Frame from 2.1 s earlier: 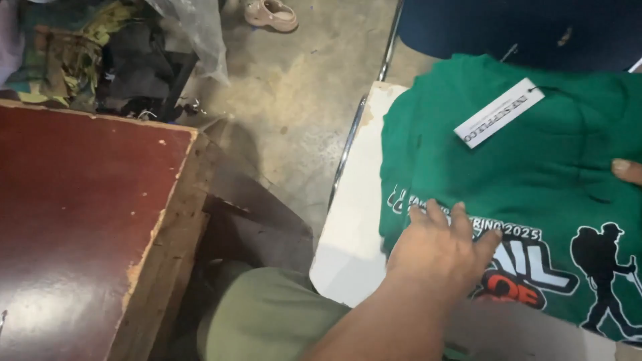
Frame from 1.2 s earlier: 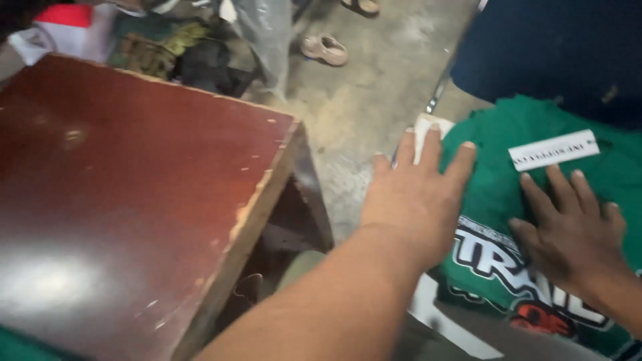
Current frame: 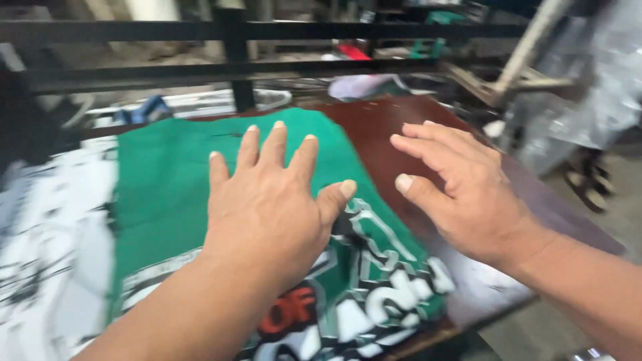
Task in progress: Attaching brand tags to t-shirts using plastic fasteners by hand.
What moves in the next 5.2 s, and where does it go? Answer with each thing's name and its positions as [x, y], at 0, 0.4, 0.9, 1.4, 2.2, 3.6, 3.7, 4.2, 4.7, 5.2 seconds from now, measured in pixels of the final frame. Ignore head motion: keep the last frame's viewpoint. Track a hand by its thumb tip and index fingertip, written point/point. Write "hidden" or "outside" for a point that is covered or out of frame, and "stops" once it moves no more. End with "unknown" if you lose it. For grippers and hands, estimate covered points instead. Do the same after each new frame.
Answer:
white paper brand tag with black string fastener: hidden hidden hidden hidden hidden hidden hidden [124, 216] [113, 233] [205, 178]
left hand: [350, 185]/[310, 142] [301, 208]/[269, 162] [283, 196]/[255, 166] [269, 195]/[247, 174] [121, 216]/[111, 228] [230, 229]/[221, 233] [223, 233]/[220, 227] [128, 205]/[97, 203] [101, 179]/[92, 186] [204, 177]/[211, 187]
right hand: [404, 179]/[395, 141] [316, 191]/[310, 151] [318, 221]/[309, 161] [315, 201]/[307, 154] [314, 198]/[307, 154] [315, 199]/[309, 154] [315, 198]/[309, 154] [315, 199]/[309, 153] [313, 200]/[308, 154] [261, 178]/[246, 162]

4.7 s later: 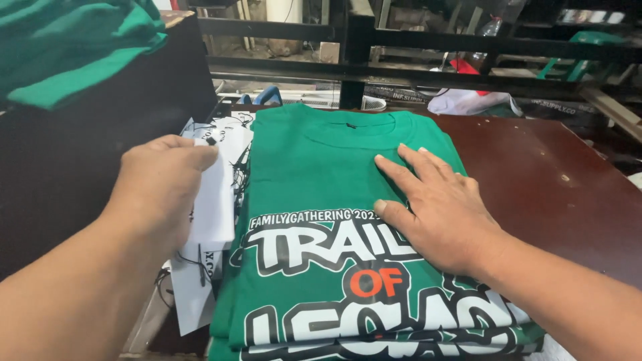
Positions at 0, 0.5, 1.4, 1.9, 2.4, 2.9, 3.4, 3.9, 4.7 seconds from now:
white paper brand tag with black string fastener: [213, 196] [291, 162] [311, 209] [320, 207] [357, 175] [356, 178] [350, 173] [349, 174] [352, 179]
left hand: [213, 151]/[206, 155] [291, 162]/[294, 171] [304, 173]/[305, 177] [321, 185]/[313, 156] [349, 147]/[344, 118] [346, 137]/[349, 155] [325, 140]/[335, 149] [332, 147]/[337, 153] [354, 145]/[344, 151]
right hand: [379, 200]/[379, 159] [338, 170]/[324, 156] [388, 124]/[382, 117] [396, 135]/[395, 126] [366, 137]/[375, 142] [351, 152]/[355, 162] [360, 141]/[360, 152] [356, 150]/[355, 151] [354, 153]/[350, 164]

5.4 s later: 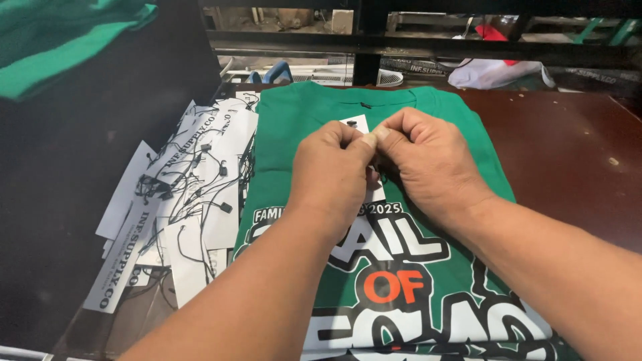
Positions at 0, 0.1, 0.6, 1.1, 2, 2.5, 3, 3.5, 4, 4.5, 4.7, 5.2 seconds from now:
white paper brand tag with black string fastener: [370, 163] [372, 164] [368, 157] [354, 155] [333, 162] [333, 196] [339, 186] [347, 187] [351, 187] [350, 185] [351, 187] [355, 191]
left hand: [373, 136]/[365, 151] [366, 138]/[364, 152] [352, 133]/[344, 135] [330, 137]/[326, 140] [305, 72]/[313, 78] [349, 112]/[344, 118] [349, 101]/[349, 110] [364, 102]/[366, 116] [368, 120]/[364, 131] [372, 121]/[365, 129] [367, 121]/[363, 129] [358, 114]/[355, 128]
right hand: [377, 135]/[379, 149] [376, 132]/[377, 149] [382, 140]/[385, 107] [371, 143]/[384, 112] [382, 145]/[392, 121] [383, 149]/[393, 123] [382, 147]/[389, 125] [378, 120]/[380, 116] [380, 117]/[374, 127] [377, 121]/[373, 128] [380, 123]/[375, 131] [391, 131]/[406, 129]

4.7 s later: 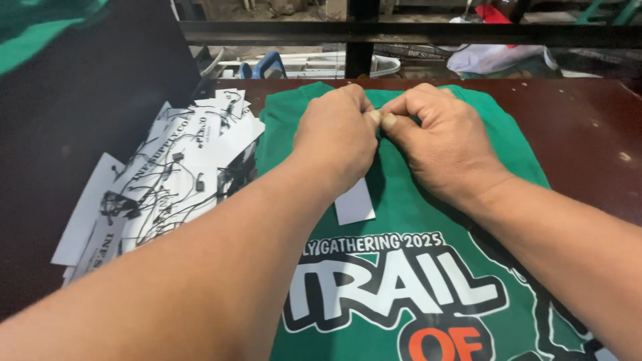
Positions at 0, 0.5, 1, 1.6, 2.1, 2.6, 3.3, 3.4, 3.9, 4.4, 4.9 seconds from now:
left hand: [372, 118]/[367, 129] [361, 110]/[357, 127] [354, 102]/[354, 117] [362, 100]/[360, 107] [367, 105]/[364, 111] [364, 102]/[363, 113] [366, 102]/[366, 113] [368, 102]/[368, 114] [371, 103]/[371, 113] [367, 100]/[369, 109] [368, 102]/[371, 114]
right hand: [387, 121]/[382, 130] [401, 131]/[418, 127] [399, 127]/[394, 125] [400, 127]/[389, 119] stops

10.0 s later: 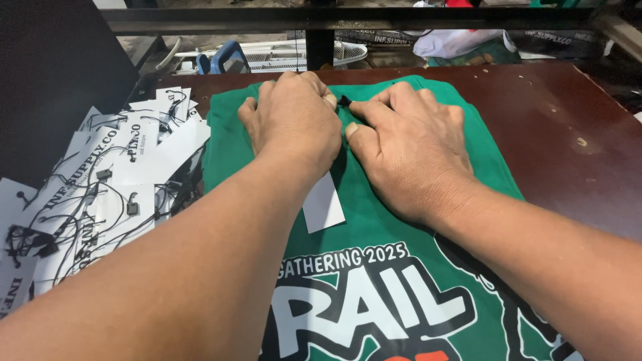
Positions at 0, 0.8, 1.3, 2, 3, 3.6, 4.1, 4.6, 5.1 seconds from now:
left hand: [320, 98]/[331, 108] [318, 99]/[329, 105] [322, 97]/[330, 107] [327, 101]/[334, 113] [335, 95]/[339, 112] [329, 96]/[332, 108] [333, 96]/[334, 108] [323, 88]/[329, 99] [312, 79]/[323, 89]
right hand: [355, 125]/[351, 111] [353, 126]/[356, 113] [357, 109]/[348, 103] [362, 111]/[354, 102] [359, 94]/[355, 110] [355, 97]/[349, 113] [349, 100]/[346, 105] [350, 95]/[342, 101] [349, 92]/[339, 97]

